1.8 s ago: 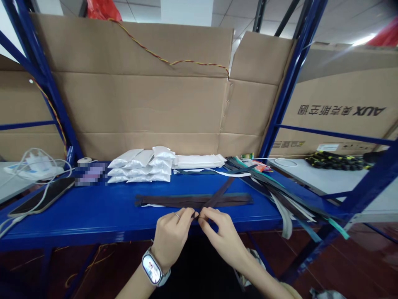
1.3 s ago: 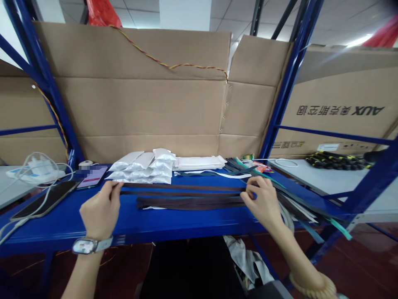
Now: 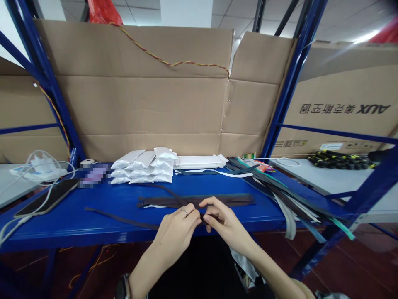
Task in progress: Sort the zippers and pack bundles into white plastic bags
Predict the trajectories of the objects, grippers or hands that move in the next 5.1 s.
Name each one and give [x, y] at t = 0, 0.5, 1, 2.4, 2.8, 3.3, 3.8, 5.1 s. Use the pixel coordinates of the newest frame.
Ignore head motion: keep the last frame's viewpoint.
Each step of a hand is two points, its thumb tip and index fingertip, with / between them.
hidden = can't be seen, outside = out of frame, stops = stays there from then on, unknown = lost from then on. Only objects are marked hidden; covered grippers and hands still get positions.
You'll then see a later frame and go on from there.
dark brown zipper: [174, 202] [188, 198] [201, 191] [199, 200] stops
dark teal zipper: [208, 174] [208, 174] [208, 174] [219, 186] [214, 191] [217, 190] [191, 189] [172, 205]
left hand: [197, 219]/[198, 223] [160, 196]/[160, 200] [140, 191]/[138, 193] [177, 201]/[176, 206] [188, 209]/[185, 217] [194, 214]/[190, 222] [143, 188]/[143, 190] [198, 215]/[197, 223]
right hand: [204, 215]/[201, 208] [233, 194]/[233, 185] [261, 182]/[262, 177] [199, 195]/[197, 196] [192, 212]/[192, 217] [203, 214]/[204, 221] [233, 190]/[232, 194] [203, 212]/[205, 210]

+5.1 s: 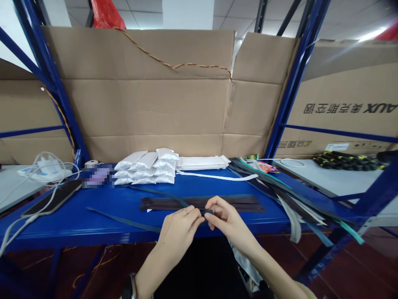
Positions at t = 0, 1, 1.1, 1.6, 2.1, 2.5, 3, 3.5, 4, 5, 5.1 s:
dark teal zipper: [174, 206] [206, 190] [206, 192] [202, 201] stops
white zipper: [218, 177] [218, 177] [218, 177] [222, 177] [221, 182] [219, 195] [215, 213] [227, 212] [231, 209] [178, 200] [181, 208]
left hand: [200, 216]/[200, 224] [137, 194]/[135, 197] [142, 194]/[139, 199] [147, 195]/[145, 198] [151, 196]/[150, 200] [172, 194]/[176, 212] [181, 200]/[181, 210] [192, 207]/[191, 215] [195, 211]/[196, 221] [121, 182]/[118, 181] [132, 184]/[128, 177]
right hand: [206, 213]/[207, 211] [270, 182]/[278, 175] unknown

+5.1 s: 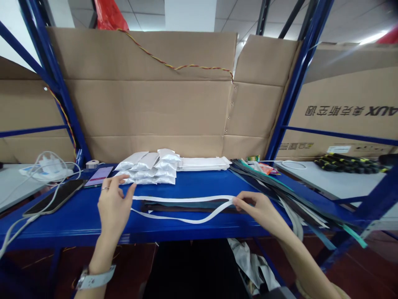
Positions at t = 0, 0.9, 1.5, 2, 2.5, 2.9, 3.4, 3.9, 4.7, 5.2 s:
white zipper: [183, 208] [184, 208] [183, 209] [206, 194] [200, 209] [197, 208] hidden hidden hidden hidden
bundle of zippers: [202, 207] [202, 207] [202, 207] [202, 207] [202, 207] [200, 204] [198, 196] [196, 181] [200, 192] [224, 165]
left hand: [134, 183]/[130, 177] [204, 222]/[203, 227] [195, 218]/[194, 222] [150, 197]/[149, 203] [142, 198]/[141, 200] [173, 208]/[177, 199] [194, 201]/[197, 192] [191, 169]/[194, 160] [196, 174]/[197, 174] [175, 180]/[171, 173]
right hand: [233, 199]/[237, 209] [209, 214]/[219, 219] [215, 210]/[224, 209] [262, 185]/[272, 184] [255, 195]/[258, 186] [216, 211]/[206, 188] [205, 199]/[202, 197] [191, 174]/[186, 169] [194, 206]/[202, 202] [221, 163]/[219, 162]

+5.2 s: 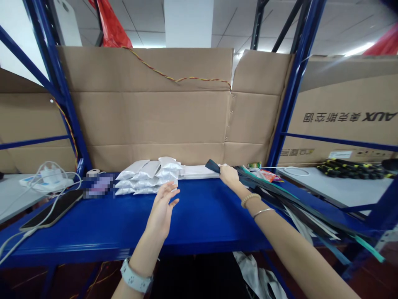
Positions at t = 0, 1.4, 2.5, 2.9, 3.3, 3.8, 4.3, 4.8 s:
bundle of zippers: [227, 174] [234, 217] [221, 240] [223, 245] [207, 225] [222, 235] [224, 226] [219, 221]
white plastic bag: hidden [165, 199] [169, 203] [174, 206] [140, 203] [166, 213] [165, 211] [169, 213]
left hand: [178, 190]/[174, 183] [174, 207]/[168, 186] [199, 220]/[203, 210] [205, 222]/[202, 211] [165, 200]/[167, 193] [198, 218]/[200, 211] [184, 210]/[182, 202] [184, 211]/[179, 202]
right hand: [223, 171]/[221, 170] [225, 225]/[232, 232] [215, 251]/[205, 218] [218, 259]/[209, 208] [213, 239]/[215, 244] [214, 238]/[209, 240] [215, 239]/[215, 214] [221, 226]/[220, 223]

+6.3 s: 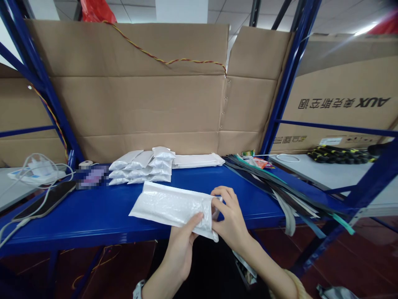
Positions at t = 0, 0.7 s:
white plastic bag: [174, 208] [162, 196]
left hand: [201, 212]/[193, 198] [194, 207]/[191, 198]
right hand: [209, 211]/[213, 214] [202, 212]/[203, 210]

